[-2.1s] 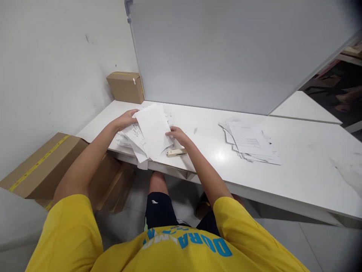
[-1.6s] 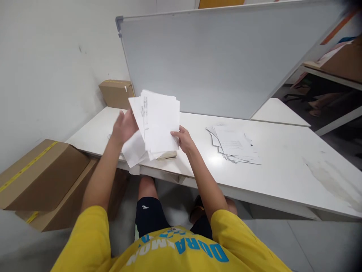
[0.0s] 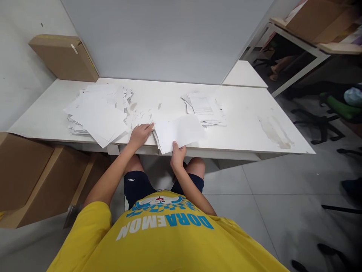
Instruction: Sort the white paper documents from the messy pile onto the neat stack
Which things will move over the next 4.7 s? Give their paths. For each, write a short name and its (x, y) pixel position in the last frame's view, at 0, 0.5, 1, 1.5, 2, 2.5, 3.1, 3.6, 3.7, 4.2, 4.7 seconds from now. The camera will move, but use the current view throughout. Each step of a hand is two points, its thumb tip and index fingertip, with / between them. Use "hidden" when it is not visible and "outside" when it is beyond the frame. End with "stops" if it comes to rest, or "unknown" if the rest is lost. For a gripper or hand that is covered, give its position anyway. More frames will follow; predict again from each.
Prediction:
bunch of white paper sheets: (179, 132) (178, 136) (172, 138) (189, 125) (195, 118) (200, 113) stops
cream stapler: (148, 128) (149, 129) (150, 131) (145, 130) (146, 133) (146, 133) (146, 133) (146, 133) (146, 133) (133, 135) (123, 134)
right hand: (174, 142)/(175, 138) (173, 147)/(172, 145) (167, 145)/(168, 142) (196, 128)/(198, 125) unknown

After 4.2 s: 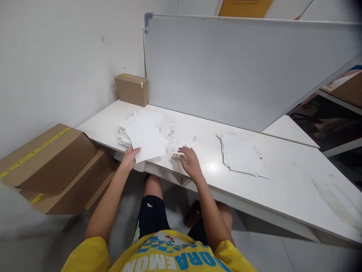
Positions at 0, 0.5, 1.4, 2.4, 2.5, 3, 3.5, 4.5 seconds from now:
bunch of blank white paper sheets: (146, 138) (146, 130) (150, 134) (152, 134) (152, 134) (157, 136) (151, 135) (160, 158)
single white paper sheet: hidden hidden hidden (148, 204) (148, 204) (153, 185) (146, 127) hidden
left hand: (143, 148)/(142, 145) (136, 135)/(133, 134) (135, 133)/(134, 130) (132, 156)/(126, 152) (137, 170)/(133, 168) (140, 181)/(140, 179) (136, 127)/(136, 123) (145, 151)/(145, 143)
right hand: (182, 156)/(178, 152) (166, 141)/(166, 140) (185, 136)/(177, 132) (165, 147)/(166, 137) (165, 148)/(167, 137) (169, 145)/(170, 135) (163, 132)/(165, 129) (168, 154)/(166, 153)

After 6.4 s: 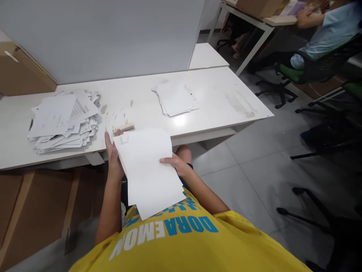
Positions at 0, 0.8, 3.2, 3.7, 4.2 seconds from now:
bunch of blank white paper sheets: (148, 170) (141, 153) (160, 167) (167, 125) (162, 130)
left hand: (116, 145)/(109, 133) (126, 157)/(124, 147) (150, 179)/(151, 173) (143, 130)/(145, 124) (129, 131)/(131, 125)
right hand: (161, 161)/(155, 154) (151, 144)/(150, 130) unknown

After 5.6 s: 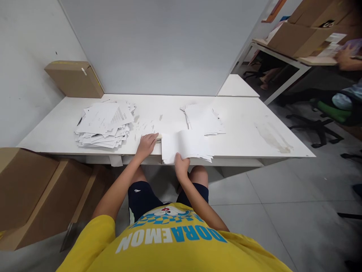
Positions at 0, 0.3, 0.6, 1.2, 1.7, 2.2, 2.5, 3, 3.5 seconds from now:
bunch of blank white paper sheets: (186, 147) (182, 147) (180, 148) (180, 148) (179, 149) (180, 148) (181, 147) (204, 104) hidden
right hand: (177, 154)/(177, 152) (174, 153)/(176, 151) (171, 154)/(173, 150) (170, 154)/(172, 152) (170, 154)/(171, 151) (169, 153)/(171, 151) (180, 152)/(182, 150) (209, 118)/(209, 115) unknown

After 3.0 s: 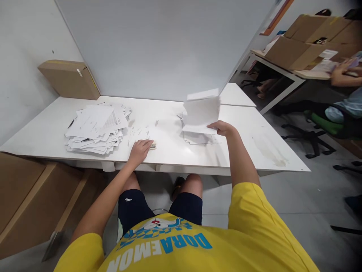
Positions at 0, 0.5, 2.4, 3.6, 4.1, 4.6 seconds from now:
bunch of blank white paper sheets: (201, 113) hidden (203, 125) stops
left hand: (150, 147)/(153, 142) (151, 148)/(155, 144) (169, 223)/(164, 222) (161, 188)/(161, 186) (123, 177)/(128, 177) (111, 146)/(108, 139)

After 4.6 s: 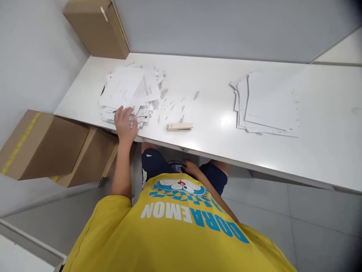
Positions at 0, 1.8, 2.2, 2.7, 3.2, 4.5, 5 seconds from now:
bunch of printed white paper sheets: (127, 87) (130, 83) (129, 82) (129, 84) (170, 94) (213, 81) (231, 110)
left hand: (137, 117)/(134, 108) (150, 99)/(147, 90) (147, 97)/(148, 88) (150, 94)/(153, 85) (171, 116)/(181, 107) (183, 104)/(178, 82) (208, 110)/(207, 105)

